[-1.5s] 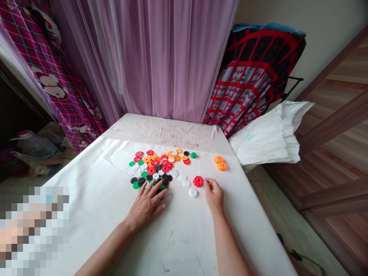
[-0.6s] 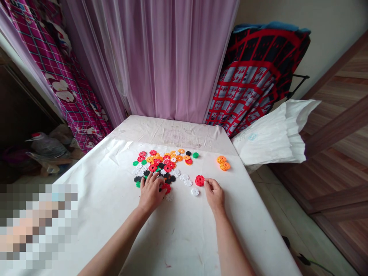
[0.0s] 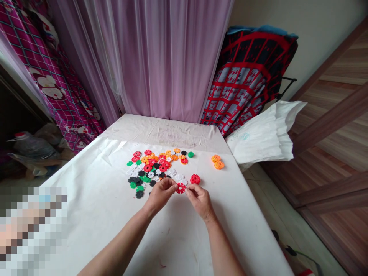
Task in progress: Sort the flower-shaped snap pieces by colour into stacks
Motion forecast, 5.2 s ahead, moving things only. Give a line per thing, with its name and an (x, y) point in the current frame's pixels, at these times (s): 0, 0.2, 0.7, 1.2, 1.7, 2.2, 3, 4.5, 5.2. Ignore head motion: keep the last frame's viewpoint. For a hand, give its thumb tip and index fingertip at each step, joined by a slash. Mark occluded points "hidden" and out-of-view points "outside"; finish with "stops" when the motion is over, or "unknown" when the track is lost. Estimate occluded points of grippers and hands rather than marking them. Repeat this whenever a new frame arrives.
red flower snap piece: (181, 188) (183, 187) (196, 179) hidden hidden hidden hidden hidden hidden
stack of red snap pieces: (195, 179) (195, 179) (195, 179) (195, 180) (195, 181) (194, 179) (204, 156) stops
stack of white snap pieces: (190, 191) (190, 191) (190, 191) (190, 191) (190, 191) (190, 191) (190, 191) (190, 190) (174, 187)
left hand: (181, 185)/(175, 188) (178, 183)/(175, 186) (138, 180)/(138, 172) (138, 181)/(139, 173) (138, 181)/(140, 173) (137, 181)/(140, 172) (138, 182)/(140, 173) (141, 180)/(142, 174) (132, 185)/(136, 178)
right hand: (185, 191)/(184, 193) (189, 187)/(189, 192) (199, 179)/(200, 184) (200, 181)/(202, 178) (201, 184)/(192, 180) (197, 185)/(192, 179) (206, 162)/(204, 158) (190, 196)/(191, 184) (173, 190)/(173, 185)

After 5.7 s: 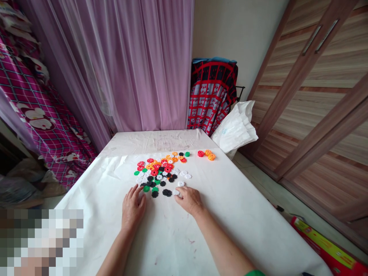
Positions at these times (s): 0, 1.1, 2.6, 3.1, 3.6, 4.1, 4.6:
white flower snap piece: (176, 192) (182, 183) hidden hidden hidden hidden hidden
white flower snap piece: (189, 176) (189, 176) hidden (188, 177) (188, 176) (183, 182) (182, 183)
left hand: (142, 195)/(144, 188) (141, 182)/(139, 176) stops
right hand: (177, 196)/(176, 194) (182, 188)/(182, 183) (183, 186)/(182, 182) (190, 179)/(190, 175) (189, 179)/(189, 177) (183, 185)/(183, 181) (184, 186)/(183, 182)

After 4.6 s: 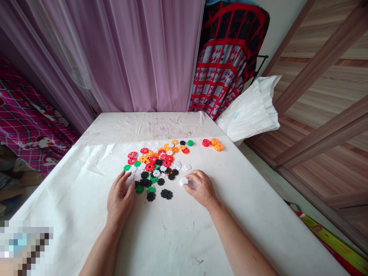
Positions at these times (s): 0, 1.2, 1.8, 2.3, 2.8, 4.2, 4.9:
white flower snap piece: (187, 166) (188, 167) (190, 168) (184, 180) hidden hidden hidden
white flower snap piece: (184, 168) (184, 168) (184, 168) (184, 168) (184, 168) (185, 181) hidden
right hand: (186, 183)/(185, 178) (188, 170)/(188, 164) (190, 170)/(190, 168) (186, 182)/(185, 180) (191, 174)/(188, 171) (186, 182)/(186, 179) (181, 167)/(181, 162)

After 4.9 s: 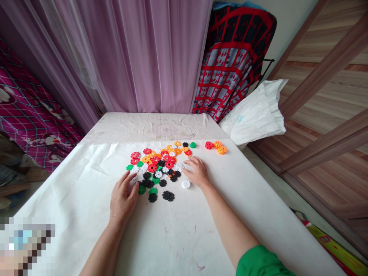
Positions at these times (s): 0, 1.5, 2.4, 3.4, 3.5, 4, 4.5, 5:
stack of white snap pieces: (186, 184) (186, 184) (193, 172) (201, 150) (200, 150) (201, 149) (202, 146) (201, 146)
right hand: (184, 169)/(183, 163) (187, 187)/(185, 180) (192, 175)/(193, 171) (201, 154)/(205, 151) (203, 157)/(203, 153) (203, 156)/(200, 152) (202, 154)/(201, 149) (201, 162)/(198, 158)

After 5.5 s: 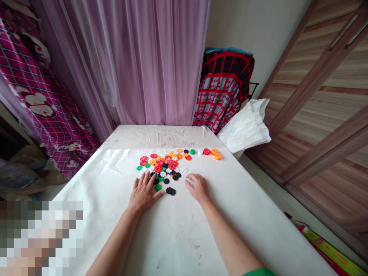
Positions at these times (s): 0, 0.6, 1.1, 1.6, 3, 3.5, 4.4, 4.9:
black flower snap piece: (186, 151) (186, 151) (186, 151) (186, 151) (186, 151) (186, 151) (192, 165) (190, 165)
left hand: (162, 189)/(155, 175) (169, 189)/(162, 176) (166, 176)/(160, 166) (155, 169)/(154, 164) (137, 167)/(136, 161) (138, 166)/(138, 161) stops
right hand: (187, 181)/(185, 178) (178, 181)/(176, 177) (175, 165)/(178, 160) (183, 158)/(184, 155) (181, 179)/(179, 176) (187, 160)/(184, 157) (190, 167)/(190, 167) (193, 169)/(194, 164)

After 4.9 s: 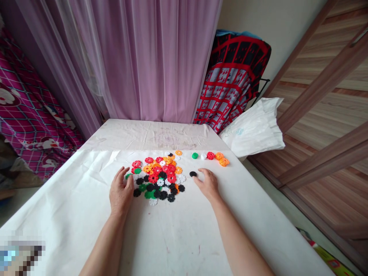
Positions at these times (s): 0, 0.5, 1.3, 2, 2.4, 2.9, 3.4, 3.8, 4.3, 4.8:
black flower snap piece: (181, 188) (181, 188) (184, 185) (193, 172) hidden hidden hidden hidden hidden hidden
black flower snap piece: hidden hidden hidden hidden (174, 192) (172, 187) (190, 173) (193, 172) (193, 172) hidden
right hand: (196, 177)/(197, 171) (196, 181)/(195, 178) (186, 187)/(186, 182) (193, 175)/(194, 171) (187, 182)/(184, 183) (170, 188)/(171, 183) (189, 177)/(189, 172) (193, 174)/(193, 170) (194, 176)/(194, 172) (177, 195)/(176, 190)

